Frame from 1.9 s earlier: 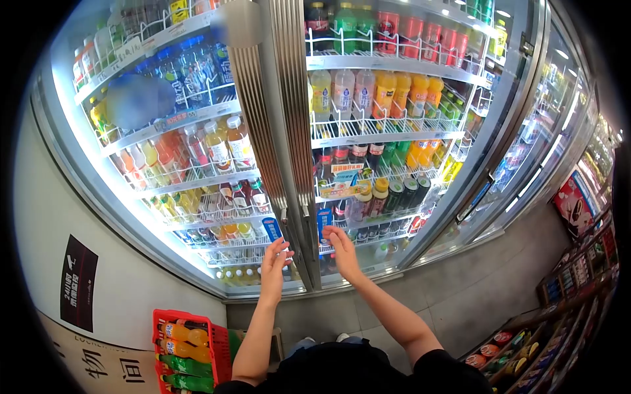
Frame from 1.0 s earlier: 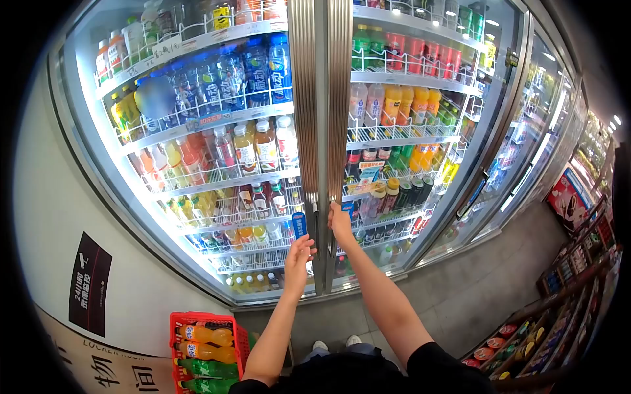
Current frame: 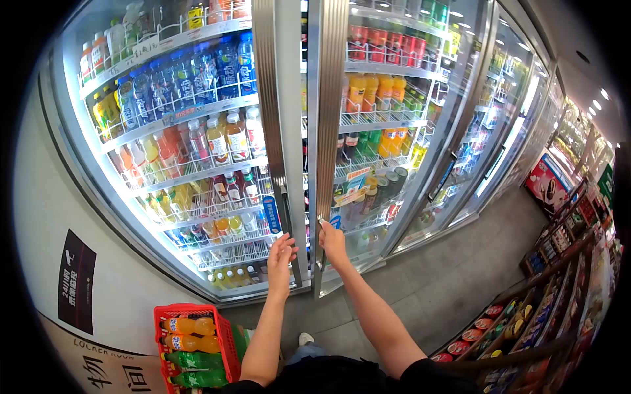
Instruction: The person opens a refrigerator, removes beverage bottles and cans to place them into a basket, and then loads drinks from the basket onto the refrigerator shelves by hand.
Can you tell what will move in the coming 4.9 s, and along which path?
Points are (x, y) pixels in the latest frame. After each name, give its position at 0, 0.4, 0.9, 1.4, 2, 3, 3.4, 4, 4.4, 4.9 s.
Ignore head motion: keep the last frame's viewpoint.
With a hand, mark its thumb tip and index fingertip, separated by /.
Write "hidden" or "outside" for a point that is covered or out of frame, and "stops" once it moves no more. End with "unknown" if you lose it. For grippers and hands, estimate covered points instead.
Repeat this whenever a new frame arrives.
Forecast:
glass refrigerator door: (389, 143) (399, 174) (424, 192) (480, 201) (513, 113) stops
left hand: (288, 247)/(288, 236) (324, 287)/(322, 273) (390, 301)/(392, 286) (427, 291)/(430, 275) (421, 208)/(419, 188) (398, 168)/(394, 151) (371, 118)/(369, 106) (383, 59)/(381, 52) (361, 28)/(359, 26) (358, 26)/(351, 33)
right hand: (325, 221)/(322, 242) (362, 257)/(357, 277) (426, 294)/(417, 307) (487, 315)/(487, 312) (455, 203)/(467, 183) (457, 160)/(457, 142) (431, 115)/(430, 103) (434, 80)/(425, 75) (400, 37)/(391, 36) (366, 36)/(367, 37)

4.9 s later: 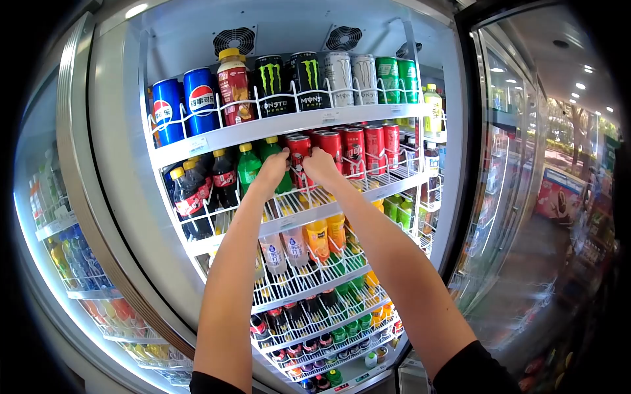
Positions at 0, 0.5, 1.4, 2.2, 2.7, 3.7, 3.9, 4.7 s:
red Coca-Cola can: (300, 161) (303, 161) (323, 158) (325, 177) (355, 299) outside outside hidden
left hand: (288, 146)/(287, 155) (294, 157)/(297, 159) (313, 165)/(305, 149) (329, 206)/(310, 174) (346, 328)/(337, 292) outside outside unknown
right hand: (305, 157)/(310, 155) (302, 154)/(311, 156) (314, 163)/(333, 147) (332, 193)/(335, 171) (353, 332)/(365, 295) outside outside unknown

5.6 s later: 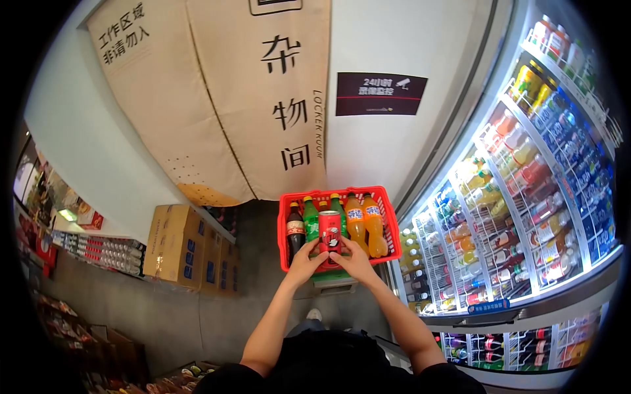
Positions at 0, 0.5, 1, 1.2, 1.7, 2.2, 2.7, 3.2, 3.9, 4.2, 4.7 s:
red Coca-Cola can: (330, 235) (300, 239) stops
left hand: (326, 254)/(319, 238) (298, 251)/(292, 242) (297, 253)/(290, 244) (297, 252)/(289, 243) (302, 259)/(290, 247) (306, 272)/(296, 259) (290, 254)/(285, 243) (289, 236)/(287, 226) (370, 232)/(365, 224) (374, 231)/(365, 224) (377, 230)/(374, 230)
right hand: (331, 255)/(340, 237) (302, 252)/(311, 234) (301, 255)/(307, 239) (305, 257)/(310, 241) (312, 264)/(315, 248) (343, 260)/(345, 248) (354, 250)/(356, 237) (337, 236)/(341, 223) (381, 229)/(386, 223) (374, 226)/(381, 224) (380, 227)/(384, 224)

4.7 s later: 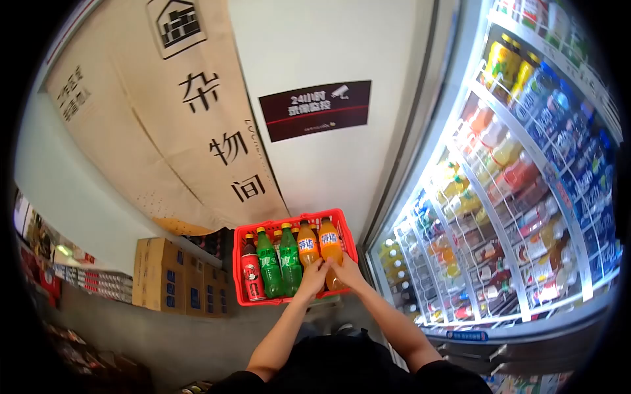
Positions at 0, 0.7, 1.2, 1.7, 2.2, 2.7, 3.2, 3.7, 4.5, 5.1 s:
orange Fanta bottle: (331, 250) (340, 270) (391, 338) (442, 376) (416, 372) (398, 375) outside outside outside hidden
left hand: (327, 262)/(327, 261) (330, 282)/(336, 279) (377, 354)/(386, 342) outside/(435, 379) outside/(410, 374) (378, 393)/(394, 375) outside outside outside outside
right hand: (328, 259)/(337, 254) (327, 291)/(351, 277) (371, 359)/(398, 352) outside/(471, 392) (497, 367)/(481, 376) outside/(448, 393) outside outside outside unknown

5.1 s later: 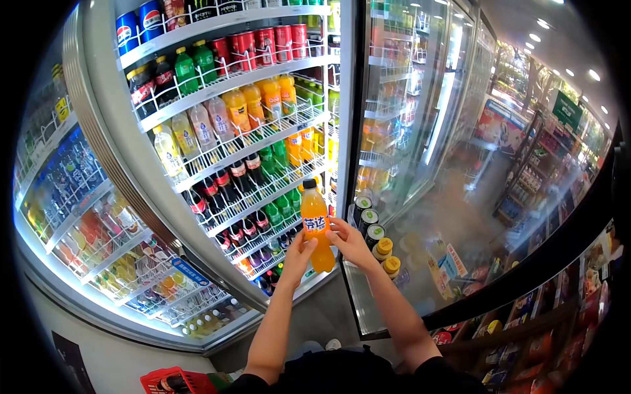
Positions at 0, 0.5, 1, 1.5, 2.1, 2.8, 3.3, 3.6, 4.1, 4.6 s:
orange Fanta bottle: (317, 226) (324, 219) (296, 190) (299, 173) (308, 143) (305, 146) stops
left hand: (314, 239)/(310, 227) (321, 227)/(320, 220) (292, 197)/(290, 190) (296, 183)/(292, 173) (308, 155)/(305, 146) (306, 156)/(301, 150) (303, 163)/(293, 154) (295, 192)/(287, 184) (292, 211)/(291, 203) (278, 259)/(276, 248)
right hand: (328, 234)/(327, 219) (333, 222)/(333, 212) (301, 192)/(304, 187) (304, 178)/(308, 171) (315, 152)/(319, 143) (307, 155)/(313, 146) (308, 161)/(318, 152) (304, 190)/(308, 182) (318, 210)/(309, 208) (320, 250)/(306, 250)

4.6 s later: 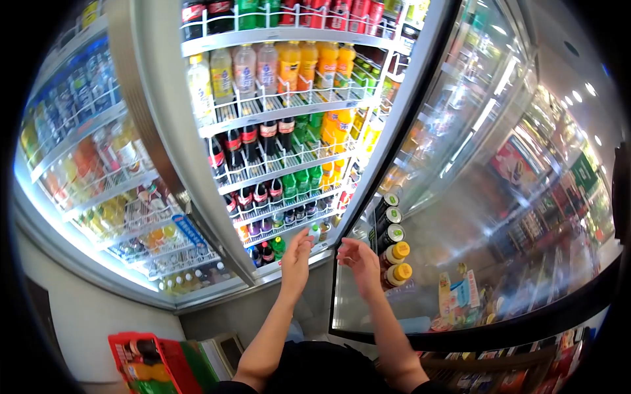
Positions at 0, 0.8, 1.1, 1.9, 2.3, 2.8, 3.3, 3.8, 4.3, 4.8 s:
orange Fanta bottle: (148, 372) (148, 372) (148, 372) (148, 372) (148, 372) (148, 372) (144, 370) (143, 367) (135, 365) (150, 335)
left hand: (305, 243)/(304, 229) (155, 333)/(153, 322) (136, 314)/(134, 301) (148, 382)/(142, 378) outside outside/(147, 393) (147, 383)/(144, 383) (138, 379)/(142, 379) (129, 375)/(129, 369) (151, 346)/(141, 338)
right hand: (358, 244)/(341, 240) (187, 277)/(181, 286) (166, 268)/(164, 277) (141, 342)/(143, 348) (160, 360)/(158, 362) (137, 369)/(133, 365) (145, 373)/(140, 364) (139, 376)/(144, 371) (138, 377)/(131, 365) (162, 354)/(150, 333)

